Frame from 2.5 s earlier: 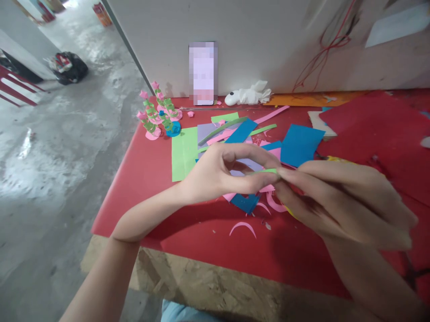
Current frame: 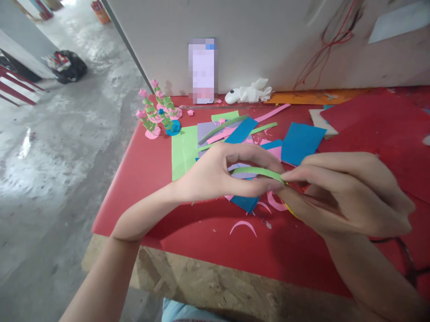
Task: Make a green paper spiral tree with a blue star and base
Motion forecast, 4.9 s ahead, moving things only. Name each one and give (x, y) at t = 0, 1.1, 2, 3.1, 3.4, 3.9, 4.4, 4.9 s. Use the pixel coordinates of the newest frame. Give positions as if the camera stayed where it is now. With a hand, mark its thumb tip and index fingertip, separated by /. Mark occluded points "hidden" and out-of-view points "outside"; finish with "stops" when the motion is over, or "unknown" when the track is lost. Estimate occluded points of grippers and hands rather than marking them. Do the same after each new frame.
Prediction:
light green paper strip: (259, 172) (264, 170) (248, 162) (259, 169) (258, 163) (252, 166) (267, 172) (225, 178)
left hand: (282, 188)/(284, 185) (285, 189)/(284, 178) (269, 181)/(273, 175) (275, 183)/(276, 174) (278, 182)/(280, 173) (270, 183)/(273, 177) (268, 160)/(274, 158) (252, 168)/(278, 151)
right hand: (271, 172)/(284, 174) (277, 167)/(284, 166) (272, 173)/(263, 168) (274, 168)/(272, 164) (278, 170)/(282, 164) (271, 171)/(260, 168) (270, 167)/(275, 170) (262, 157)/(288, 162)

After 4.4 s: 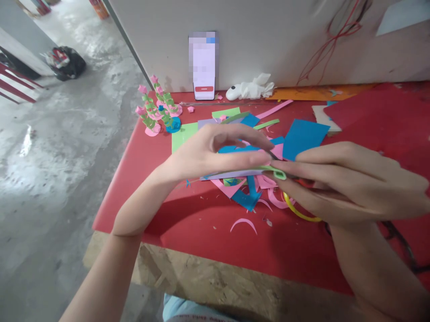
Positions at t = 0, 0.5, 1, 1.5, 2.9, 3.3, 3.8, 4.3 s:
light green paper strip: (269, 169) (226, 175) (208, 139) (181, 138) (186, 156) (195, 157) (200, 151) (204, 167)
left hand: (271, 157)/(277, 155) (254, 165)/(281, 148) (263, 175)/(281, 156) (263, 173)/(273, 161) (261, 161)/(264, 156) (262, 167)/(271, 158) (255, 162)/(261, 152) (260, 183)/(268, 159)
right hand: (272, 164)/(277, 167) (264, 154)/(291, 159) (255, 168)/(282, 165) (264, 163)/(258, 164) (255, 160)/(256, 157) (251, 168)/(258, 161) (254, 163)/(248, 157) (248, 165)/(255, 159)

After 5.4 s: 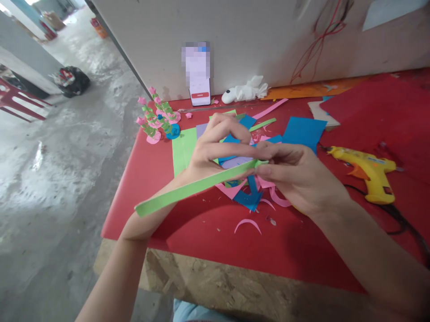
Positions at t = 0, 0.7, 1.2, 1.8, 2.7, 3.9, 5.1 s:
light green paper strip: (200, 186) (210, 174) (212, 169) (222, 171) (214, 180) (220, 179) (224, 175)
left hand: (264, 182)/(261, 161) (256, 165)/(262, 159) (258, 167)/(264, 159) (259, 176)/(269, 167) (260, 150)/(264, 152) (249, 161)/(244, 157) (255, 162)/(259, 153)
right hand: (249, 169)/(257, 166) (247, 174)/(260, 169) (250, 171)/(252, 165) (244, 181)/(257, 167) (251, 160)/(251, 153) (250, 171)/(259, 164) (250, 170)/(252, 157)

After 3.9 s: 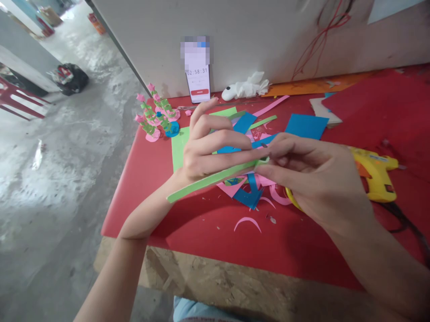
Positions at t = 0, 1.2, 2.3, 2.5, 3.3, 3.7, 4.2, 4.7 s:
light green paper strip: (219, 177) (223, 173) (222, 169) (228, 174) (232, 166) (218, 180) (228, 164) (237, 162)
left hand: (250, 159)/(244, 154) (256, 160)/(260, 151) (258, 169)/(252, 155) (260, 170)/(254, 154) (260, 157)/(261, 152) (259, 152)/(261, 149) (261, 162)/(262, 155) (263, 165)/(269, 143)
right hand: (250, 169)/(259, 162) (250, 168)/(252, 155) (252, 166)/(250, 163) (253, 167)/(253, 164) (253, 158)/(254, 151) (256, 155)/(255, 153) (257, 162)/(252, 159) (255, 152)/(253, 150)

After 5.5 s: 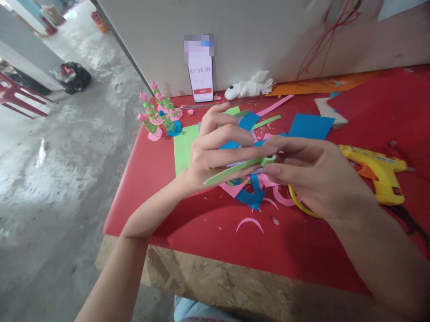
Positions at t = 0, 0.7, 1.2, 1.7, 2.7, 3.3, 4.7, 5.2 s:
light green paper strip: (241, 167) (250, 173) (244, 167) (254, 167) (257, 171) (256, 172) (270, 173) (280, 167)
left hand: (264, 163)/(265, 153) (269, 169)/(278, 157) (267, 172)/(273, 159) (272, 169)/(276, 165) (270, 175)/(278, 167) (266, 175)/(288, 174) (267, 172)/(281, 170) (268, 147)/(282, 145)
right hand: (257, 169)/(255, 158) (257, 173)/(260, 165) (257, 173)/(253, 163) (257, 174)/(271, 167) (252, 182)/(268, 168) (252, 184)/(269, 169) (261, 182)/(266, 170) (274, 161)/(271, 159)

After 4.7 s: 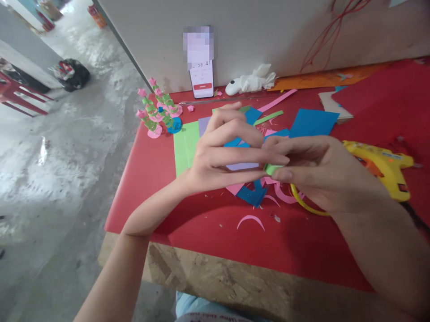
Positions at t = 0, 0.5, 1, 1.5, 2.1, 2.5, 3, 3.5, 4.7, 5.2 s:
light green paper strip: (273, 169) (283, 163) (294, 162) (295, 157) (284, 157) (281, 154) (303, 150) (290, 144) (277, 150) (280, 157)
thin metal rolling tool: hidden (274, 149) hidden hidden hidden hidden (278, 149) (280, 148) hidden (290, 161)
left hand: (269, 168)/(283, 166) (271, 142)/(285, 140) (283, 162)/(289, 166) (286, 157)/(284, 166) (285, 156)/(282, 168) (282, 159)/(269, 168) (277, 155)/(291, 145) (270, 151)/(285, 153) (271, 147)/(273, 149) (280, 146)/(279, 156)
right hand: (263, 179)/(268, 167) (277, 157)/(273, 155) unknown

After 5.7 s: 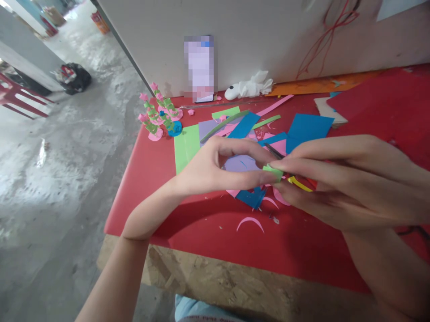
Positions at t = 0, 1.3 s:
left hand: (285, 177)/(273, 181) (276, 173)/(266, 177)

